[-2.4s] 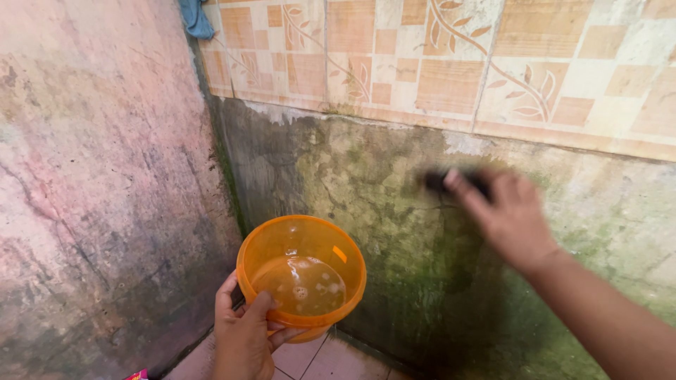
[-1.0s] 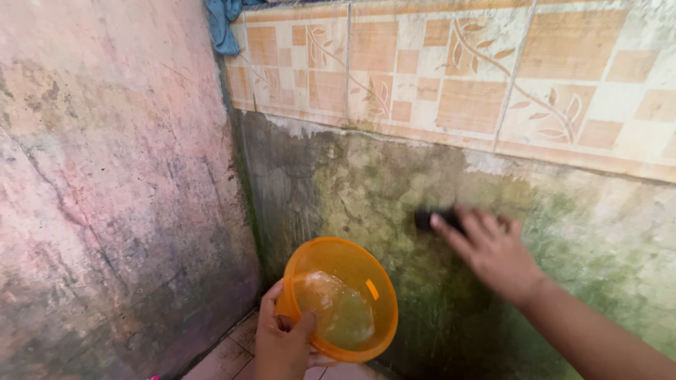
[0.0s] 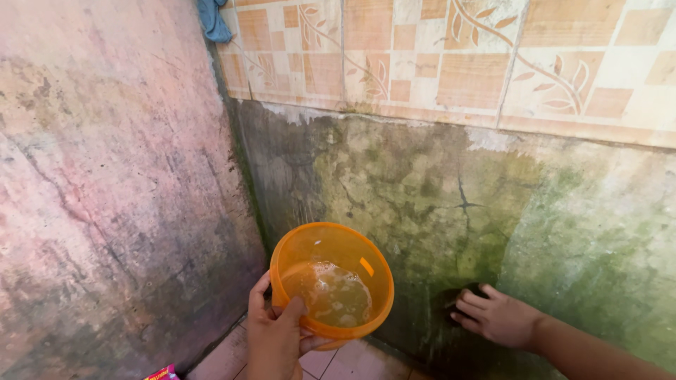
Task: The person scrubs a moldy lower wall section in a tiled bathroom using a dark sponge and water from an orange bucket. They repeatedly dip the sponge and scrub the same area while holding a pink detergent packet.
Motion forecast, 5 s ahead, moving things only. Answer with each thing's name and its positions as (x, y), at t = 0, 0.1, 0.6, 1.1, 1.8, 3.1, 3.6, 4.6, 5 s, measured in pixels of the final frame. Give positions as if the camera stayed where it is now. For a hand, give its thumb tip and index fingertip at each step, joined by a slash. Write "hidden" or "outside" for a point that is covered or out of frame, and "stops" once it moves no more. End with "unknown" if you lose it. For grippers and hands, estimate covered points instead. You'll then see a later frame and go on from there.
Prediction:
orange plastic water dipper: (332, 282) (332, 283) (325, 291) (312, 283) (339, 277) (392, 284) (383, 271) (377, 273) (372, 275)
black scrub brush: (465, 300) (452, 293) (418, 261) (407, 203) (458, 193) (519, 163) (520, 239) (540, 200) (514, 226)
left hand: (300, 293)/(279, 272) (299, 292)/(277, 271) (291, 303)/(269, 285) (280, 296)/(259, 277) (305, 290)/(283, 269) (358, 303)/(336, 265) (341, 289)/(318, 265) (336, 293)/(313, 268) (333, 294)/(309, 267)
right hand: (478, 327)/(445, 312) (483, 309)/(441, 302) (459, 280)/(417, 265) (438, 226)/(401, 199) (497, 222)/(452, 200) (565, 202)/(512, 164) (557, 266)/(514, 241) (584, 238)/(525, 206) (552, 241)/(502, 235)

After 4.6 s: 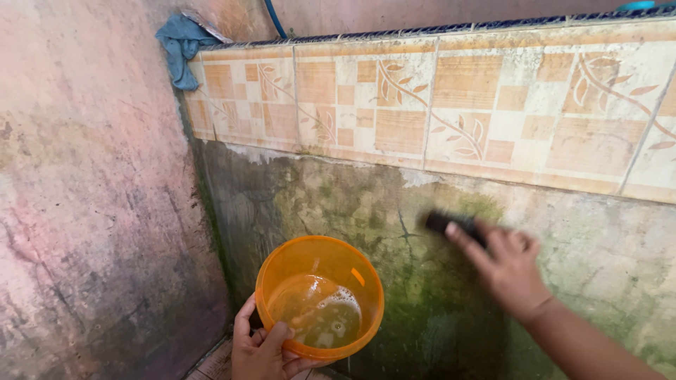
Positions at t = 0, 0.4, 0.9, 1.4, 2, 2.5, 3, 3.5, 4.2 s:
orange plastic water dipper: (320, 298) (315, 300) (311, 305) (316, 302) (307, 305) (293, 300) (295, 309) (294, 316) (262, 316)
black scrub brush: (455, 227) (439, 250) (435, 303) (443, 218) (408, 236) (418, 326) (322, 304) (377, 258) (380, 269)
left hand: (280, 318)/(262, 297) (277, 319)/(257, 296) (274, 323)/(252, 304) (279, 323)/(256, 302) (271, 323)/(252, 303) (261, 318)/(239, 299) (274, 325)/(258, 295) (277, 326)/(257, 300) (238, 329)/(212, 316)
right hand: (492, 257)/(443, 233) (469, 262)/(429, 258) (466, 312)/(425, 302) (476, 237)/(438, 224) (444, 259)/(401, 241) (440, 349)/(410, 339) (339, 311)/(322, 290) (402, 279)/(374, 254) (417, 286)/(377, 271)

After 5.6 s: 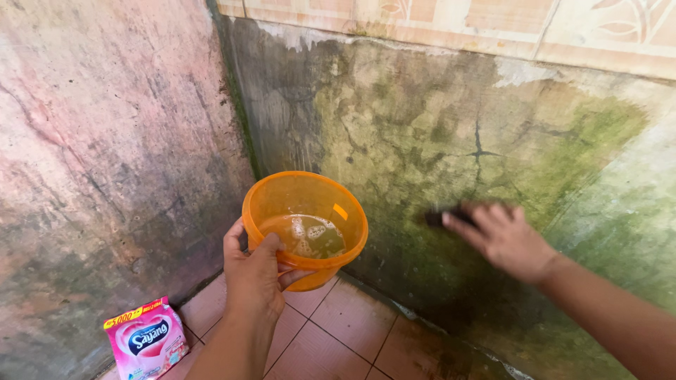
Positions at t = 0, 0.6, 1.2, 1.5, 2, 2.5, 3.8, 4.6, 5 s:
orange plastic water dipper: (305, 227) (294, 224) (286, 225) (297, 220) (318, 231) (292, 228) (287, 230) (284, 230) (290, 226)
black scrub brush: (451, 217) (441, 267) (418, 260) (371, 188) (332, 240) (413, 253) (388, 220) (411, 256) (402, 179)
left hand: (277, 236)/(252, 218) (266, 236)/(240, 218) (256, 235)/(232, 221) (278, 234)/(253, 211) (297, 238)/(278, 212) (270, 236)/(248, 212) (260, 240)/(239, 219) (258, 237)/(236, 217) (265, 236)/(243, 214)
right hand: (507, 235)/(448, 222) (467, 290)/(434, 279) (433, 280)/(408, 270) (394, 212)/(370, 189) (353, 243)/(324, 236) (432, 271)/(401, 261) (422, 237)/(388, 223) (435, 277)/(404, 263) (450, 198)/(401, 181)

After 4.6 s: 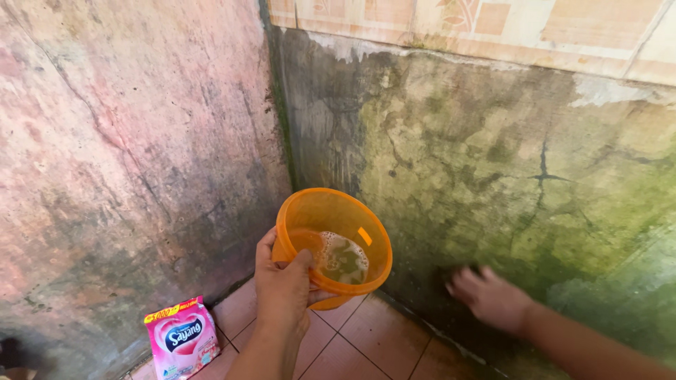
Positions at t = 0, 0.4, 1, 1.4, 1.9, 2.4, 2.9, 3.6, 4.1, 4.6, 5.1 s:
orange plastic water dipper: (334, 244) (340, 240) (344, 242) (375, 247) (367, 257) (331, 247) (335, 244) (335, 244) (318, 242) (295, 233) (269, 221)
black scrub brush: (455, 278) (455, 196) (470, 261) (399, 251) (391, 243) (475, 271) (459, 191) (433, 177) (416, 234) (401, 251) (372, 204)
left hand: (308, 250)/(286, 227) (315, 249)/(293, 224) (319, 250)/(295, 221) (354, 258)/(335, 211) (340, 259)/(318, 234) (305, 251)/(283, 230) (304, 248)/(282, 224) (305, 252)/(282, 228) (290, 248)/(265, 228) (267, 245)/(245, 225) (241, 233)/(218, 218)
right hand: (482, 303)/(448, 284) (508, 221)/(454, 199) (499, 282)/(457, 263) (420, 253)/(393, 231) (412, 251)/(386, 235) (490, 294)/(454, 275) (501, 224)/(457, 195) (471, 204)/(432, 174) (449, 246)/(411, 232) (416, 269)/(395, 259) (407, 215)/(373, 204)

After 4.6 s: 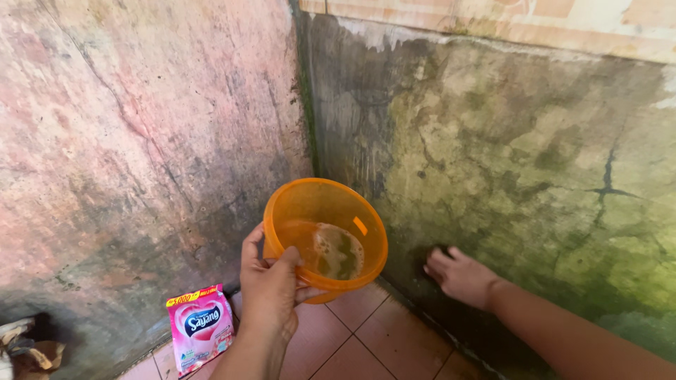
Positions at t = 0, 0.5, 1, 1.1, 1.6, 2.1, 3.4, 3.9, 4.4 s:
orange plastic water dipper: (325, 236) (297, 222) (291, 222) (290, 218) (282, 217) (273, 225) (307, 240) (312, 236) (313, 234)
black scrub brush: (435, 258) (406, 206) (402, 229) (389, 190) (405, 253) (400, 256) (432, 137) (442, 182) (465, 248)
left hand: (296, 248)/(273, 225) (269, 234)/(246, 215) (265, 233)/(240, 215) (264, 233)/(239, 211) (255, 230)/(231, 210) (245, 235)/(223, 217) (280, 252)/(252, 222) (283, 247)/(258, 220) (284, 244)/(258, 220)
right hand: (451, 279)/(428, 266) (444, 220)/(407, 206) (433, 240)/(401, 230) (416, 215)/(389, 197) (419, 267)/(399, 253) (419, 276)/(407, 273) (466, 166)/(425, 135) (491, 200)/(437, 179) (483, 261)/(444, 243)

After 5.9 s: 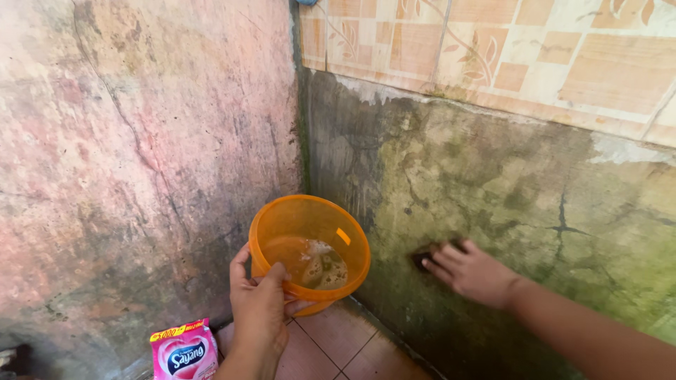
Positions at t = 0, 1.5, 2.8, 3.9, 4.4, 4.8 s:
orange plastic water dipper: (309, 251) (291, 247) (279, 243) (283, 249) (288, 251) (288, 252)
black scrub brush: (433, 255) (398, 274) (361, 210) (412, 323) (395, 224) (415, 285)
left hand: (281, 262)/(257, 243) (262, 257)/(241, 243) (252, 253)/(230, 244) (255, 261)/(233, 247) stops
right hand: (464, 268)/(421, 259) (409, 295)/(389, 280) (389, 231)/(362, 212) (429, 344)/(420, 334) (427, 244)/(394, 229) (448, 299)/(418, 295)

